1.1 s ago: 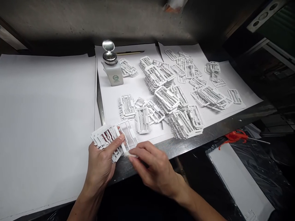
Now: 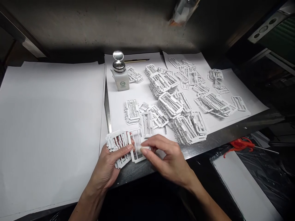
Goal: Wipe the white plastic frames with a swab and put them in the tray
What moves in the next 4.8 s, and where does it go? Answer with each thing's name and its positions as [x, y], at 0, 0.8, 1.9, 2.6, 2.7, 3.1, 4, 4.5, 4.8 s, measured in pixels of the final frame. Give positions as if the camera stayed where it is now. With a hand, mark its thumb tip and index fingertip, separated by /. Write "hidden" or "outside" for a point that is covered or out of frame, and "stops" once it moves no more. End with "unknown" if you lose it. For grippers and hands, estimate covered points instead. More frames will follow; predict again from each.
stack of white plastic frames: [118, 147] [125, 151] [126, 151] [125, 154] [126, 154] [128, 152] [123, 151] stops
white swab: [144, 149] hidden hidden hidden hidden hidden [158, 155] [155, 162] [156, 162]
white plastic frame: [138, 145] [139, 164] [136, 166] [138, 166] [139, 167] [139, 166] [140, 156] stops
left hand: [133, 145]/[133, 135] [137, 157]/[138, 156] [139, 159]/[136, 159] [140, 158]/[140, 154] [140, 159]/[139, 155] [142, 159]/[138, 159] [138, 146]/[138, 142] [134, 146]/[133, 143] [135, 148]/[134, 143]
right hand: [144, 152]/[139, 148] [151, 145]/[150, 148] [152, 149]/[156, 152] [154, 148]/[153, 152] [154, 148]/[154, 153] [153, 149]/[157, 152] [152, 147]/[152, 151] [149, 152]/[151, 156] [149, 153]/[152, 156]

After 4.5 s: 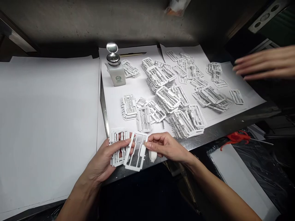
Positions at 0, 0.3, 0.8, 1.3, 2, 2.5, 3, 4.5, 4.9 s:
stack of white plastic frames: [118, 146] [119, 147] [120, 146] [120, 145] [127, 149] [126, 150] [124, 146] [123, 136] [126, 136]
white swab: [153, 155] [153, 156] [157, 153] [156, 153] [150, 158] [149, 129] [146, 129] [151, 137] [152, 138]
white plastic frame: [136, 151] [137, 152] [142, 148] [140, 150] [135, 153] [128, 149] [127, 146] hidden hidden
left hand: [131, 141]/[130, 137] [132, 142]/[131, 138] [133, 139]/[135, 134] [133, 139]/[134, 135] [139, 149]/[142, 141] [125, 135]/[138, 136] [127, 138]/[134, 133] [136, 130]/[132, 122] [140, 128]/[137, 123]
right hand: [146, 146]/[148, 150] [146, 147]/[149, 150] [149, 146]/[154, 147] [150, 147]/[153, 149] [140, 148]/[142, 153] [145, 131]/[144, 127] [146, 130]/[143, 125] [150, 128]/[154, 138] [149, 129]/[151, 138]

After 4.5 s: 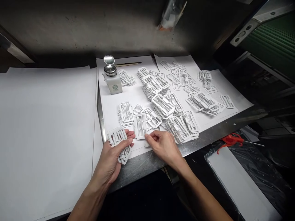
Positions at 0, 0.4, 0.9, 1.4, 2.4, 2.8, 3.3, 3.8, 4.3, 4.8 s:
stack of white plastic frames: [120, 144] [123, 144] [118, 145] [111, 152] [110, 152] [112, 151] stops
white swab: [148, 144] [149, 145] [150, 147] [146, 162] [140, 152] [135, 158] [149, 143] stops
white plastic frame: [141, 126] [140, 126] [141, 126] [129, 147] [127, 147] [129, 145] [129, 148] stops
left hand: [133, 138]/[129, 130] [137, 136]/[134, 130] [131, 135]/[129, 129] [126, 145]/[125, 136] [127, 145]/[124, 134] [127, 143]/[124, 132] [128, 147]/[125, 135] [126, 148]/[126, 136] [125, 147]/[123, 134] [123, 145]/[124, 135]
right hand: [147, 135]/[151, 145] [146, 136]/[148, 145] [147, 137]/[148, 145] [144, 152]/[143, 157] [138, 151]/[133, 150] [138, 160]/[132, 153] [151, 145]/[146, 141] [149, 146]/[146, 142] stops

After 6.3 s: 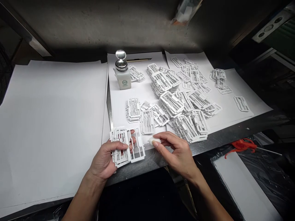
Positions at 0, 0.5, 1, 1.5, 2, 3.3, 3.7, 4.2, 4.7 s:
stack of white plastic frames: [120, 146] [121, 146] [122, 147] [121, 145] [126, 147] [131, 150] stops
white swab: [155, 141] [154, 139] [141, 127] [150, 164] [150, 157] [144, 127] [144, 128] [145, 131] [152, 132]
white plastic frame: [136, 145] [137, 145] [138, 146] [137, 145] [142, 138] [135, 148] stops
left hand: [128, 146]/[132, 129] [130, 147]/[133, 130] [134, 147]/[136, 133] [132, 146]/[134, 135] [136, 140]/[137, 130] [137, 148]/[138, 132] stops
right hand: [156, 144]/[153, 138] [155, 141]/[152, 137] [141, 128]/[137, 125] [145, 157]/[145, 156] [144, 154]/[152, 161] [146, 130]/[141, 129] [147, 131]/[143, 131] [148, 131]/[143, 133] [152, 133]/[148, 134]

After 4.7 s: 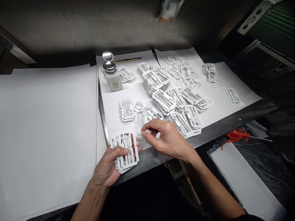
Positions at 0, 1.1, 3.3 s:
stack of white plastic frames: [124, 151] [119, 146] outside
white swab: [145, 132] [142, 157] hidden
white plastic frame: [129, 149] [122, 144] hidden
left hand: [130, 150]/[132, 135] [122, 138]/[127, 132] outside
right hand: [145, 133]/[142, 134] [142, 160]/[135, 158] unknown

